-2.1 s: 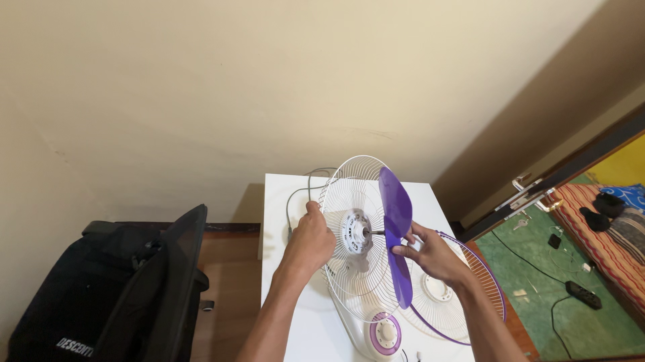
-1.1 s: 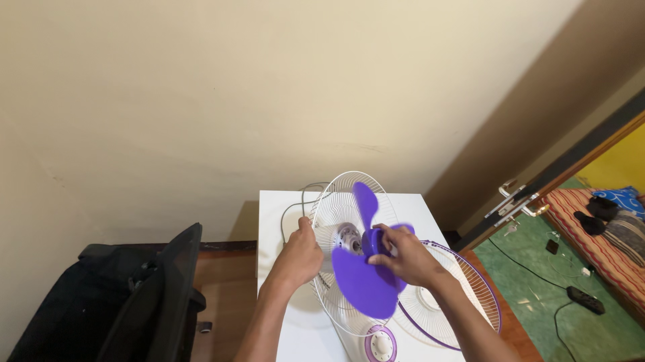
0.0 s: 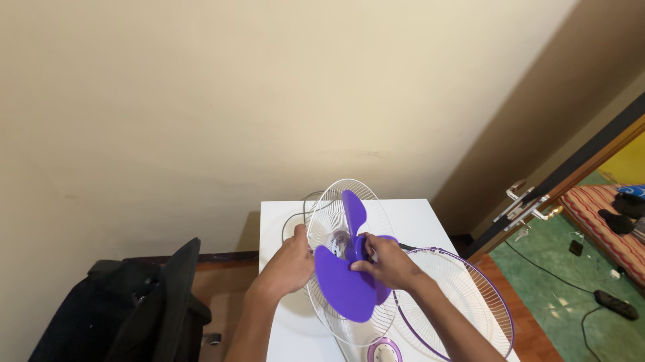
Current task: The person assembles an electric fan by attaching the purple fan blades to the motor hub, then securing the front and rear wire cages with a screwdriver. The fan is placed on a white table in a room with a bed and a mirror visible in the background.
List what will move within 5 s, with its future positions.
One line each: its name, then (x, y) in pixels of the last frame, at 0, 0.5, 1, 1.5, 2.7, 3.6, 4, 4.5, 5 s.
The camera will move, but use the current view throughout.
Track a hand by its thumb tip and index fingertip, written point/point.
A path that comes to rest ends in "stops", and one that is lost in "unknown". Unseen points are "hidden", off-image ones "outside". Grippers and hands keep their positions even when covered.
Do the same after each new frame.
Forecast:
white fan body with rear wire cage: (338, 251) (335, 250) (344, 261) (342, 271) stops
left hand: (310, 254)/(302, 241) (295, 243)/(276, 220) (351, 241)/(335, 230) (344, 233)/(338, 234) (345, 246)/(337, 234) (345, 239)/(340, 232) (343, 237)/(339, 232) (344, 241)/(339, 232) (341, 243)/(338, 234)
right hand: (353, 271)/(375, 259) (392, 242)/(380, 237) (357, 252)/(364, 231) (367, 260)/(367, 244) (358, 248)/(376, 237) (368, 251)/(366, 237) (380, 248)/(384, 235) (363, 248)/(371, 258) (361, 266)/(365, 236)

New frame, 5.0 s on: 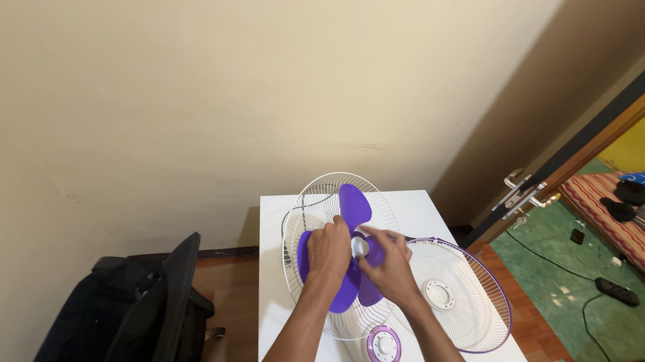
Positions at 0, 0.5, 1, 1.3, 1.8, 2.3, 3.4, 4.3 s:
right hand: (360, 261)/(363, 231) (358, 250)/(364, 247) (355, 248)/(365, 252) (351, 244)/(365, 257) (355, 249)/(357, 233) (351, 248)/(358, 242) (351, 240)/(366, 249) (356, 255)/(356, 247)

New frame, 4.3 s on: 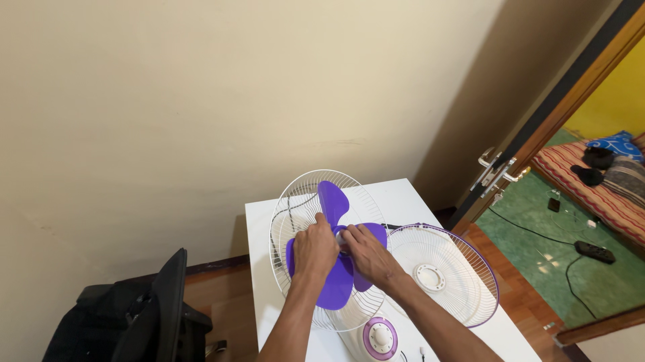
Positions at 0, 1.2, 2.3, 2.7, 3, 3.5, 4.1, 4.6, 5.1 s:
white fan body with rear wire cage: (331, 263) (331, 263) (331, 263) (334, 227) (341, 230) (356, 233) (364, 225) (326, 237) (332, 234)
purple fan blades: (338, 239) (230, 233) (230, 233) (301, 208) (305, 210) (323, 208) (324, 206) (305, 211) (317, 200)
white blade cap nut: (342, 237) (234, 232) hidden hidden hidden hidden hidden (296, 208) (315, 197)
purple-rimmed front wire cage: (434, 277) (369, 246) (418, 223) (431, 229) (447, 245) (431, 250) (444, 244) stops
left hand: (329, 233)/(319, 225) (375, 256)/(370, 238) (333, 253)/(317, 238) (380, 256)/(358, 235) (367, 265)/(358, 242) (390, 282)/(358, 257) (310, 222)/(287, 239) (267, 230)/(265, 231) (282, 244)/(268, 228)
right hand: (345, 248)/(345, 240) (414, 258)/(414, 262) (459, 226)/(463, 215) (469, 229)/(477, 228) (492, 258)/(500, 257) (475, 274)/(475, 277) (378, 242)/(375, 234) (361, 294)/(353, 275) (357, 272)/(352, 269)

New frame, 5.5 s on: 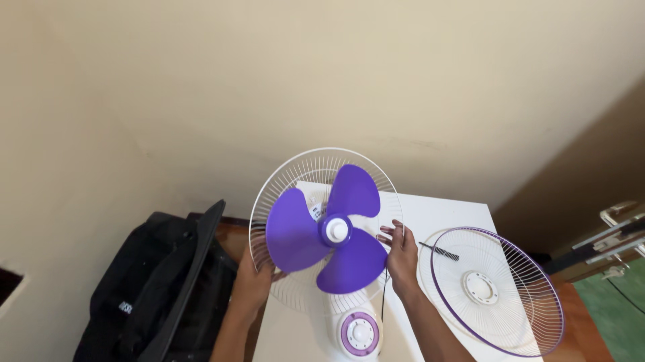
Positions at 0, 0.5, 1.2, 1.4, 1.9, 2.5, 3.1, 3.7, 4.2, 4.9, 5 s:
white fan body with rear wire cage: (331, 251) (335, 253) (320, 240) (317, 243) (319, 248) (324, 253) (327, 254) (334, 252) (334, 253) (331, 247) (331, 247)
purple fan blades: (333, 231) (335, 231) (325, 222) (323, 225) (325, 230) (330, 229) (330, 235) (344, 235) (346, 235) (341, 228) (343, 228)
white blade cap nut: (337, 230) (339, 230) (326, 221) (325, 225) (326, 230) (332, 229) (338, 236) (346, 236) (349, 237) (342, 228) (345, 229)
left hand: (273, 257)/(274, 239) (274, 211)/(255, 187) (383, 280)/(385, 252) (367, 284)/(377, 254) (374, 284)/(378, 269) (379, 280)/(378, 278) (340, 207)/(338, 200) (340, 200)/(327, 157) (336, 202)/(332, 164) (235, 203)/(245, 202) (258, 230)/(267, 230)
right hand: (400, 232)/(394, 223) (395, 237)/(390, 228) (403, 251)/(396, 245) (446, 274)/(451, 265) (481, 344)/(488, 360) (437, 325)/(431, 329) (331, 349)/(353, 314) (321, 355)/(341, 300) (318, 349)/(341, 300) (323, 331)/(337, 291) (322, 330)/(339, 294)

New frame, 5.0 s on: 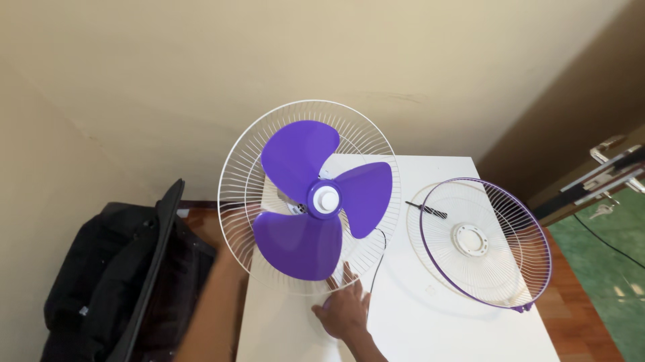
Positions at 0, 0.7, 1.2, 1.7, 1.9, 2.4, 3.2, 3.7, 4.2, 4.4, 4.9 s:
white fan body with rear wire cage: (312, 221) (315, 221) (316, 224) (315, 214) (314, 207) (320, 212) stops
purple fan blades: (324, 199) (329, 206) (331, 210) (317, 197) (314, 189) (321, 189) (324, 189) (325, 186) (330, 190) (326, 191) (333, 195)
white blade cap nut: (326, 199) (332, 207) (334, 211) (318, 199) (315, 189) (322, 188) (325, 189) (326, 187) (332, 190) (328, 191) (335, 196)
left hand: (224, 212)/(235, 211) (293, 195)/(305, 196) (296, 202)/(308, 202) (300, 224)/(311, 222) (299, 225)/(311, 223) (300, 217)/(311, 214) (298, 212)/(310, 209) (304, 220)/(317, 219) (304, 221)/(317, 223) (303, 222)/(317, 224) (297, 209)/(312, 208)
right hand: (311, 312)/(327, 271) (302, 312)/(316, 262) (304, 314)/(323, 269) (308, 300)/(318, 271) (341, 246)/(334, 241) (343, 210)/(335, 207) (344, 231)/(343, 225) (341, 220)/(343, 212) (341, 227)/(347, 217) (340, 236)/(349, 223) (306, 278)/(313, 268)

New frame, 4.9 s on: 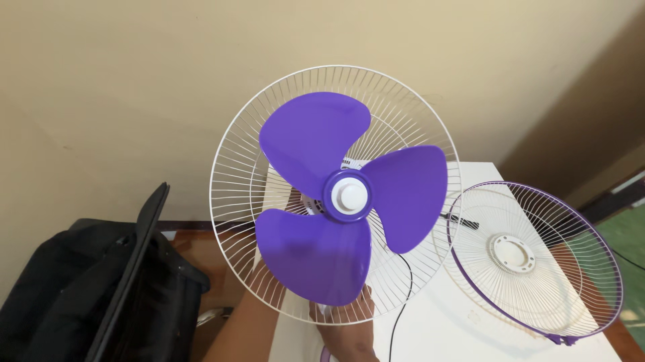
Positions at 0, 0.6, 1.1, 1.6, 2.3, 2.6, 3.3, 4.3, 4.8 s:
white fan body with rear wire cage: (337, 216) (340, 216) (342, 234) (337, 230) (335, 240) (333, 239) (340, 243) stops
purple fan blades: (347, 195) (355, 206) (351, 254) (341, 241) (343, 247) (341, 248) (345, 251) stops
white blade cap nut: (350, 196) (360, 209) (359, 270) (345, 253) (344, 260) (344, 259) (349, 261) (352, 264) (353, 264)
left hand: (302, 212)/(319, 212) (310, 199)/(328, 200) (270, 202)/(293, 198) (151, 190)/(174, 162) (429, 163)/(429, 124) (400, 149)/(428, 114) (372, 138)/(412, 113) (386, 140)/(415, 116) (376, 145)/(408, 118)
right hand: (314, 299)/(323, 287) (324, 310)/(327, 297) (326, 309)/(327, 295) (346, 301)/(348, 278) (358, 220)/(358, 199) (359, 226)/(359, 205) (350, 238)/(350, 215) (357, 232)/(354, 210) (360, 223)/(358, 201)

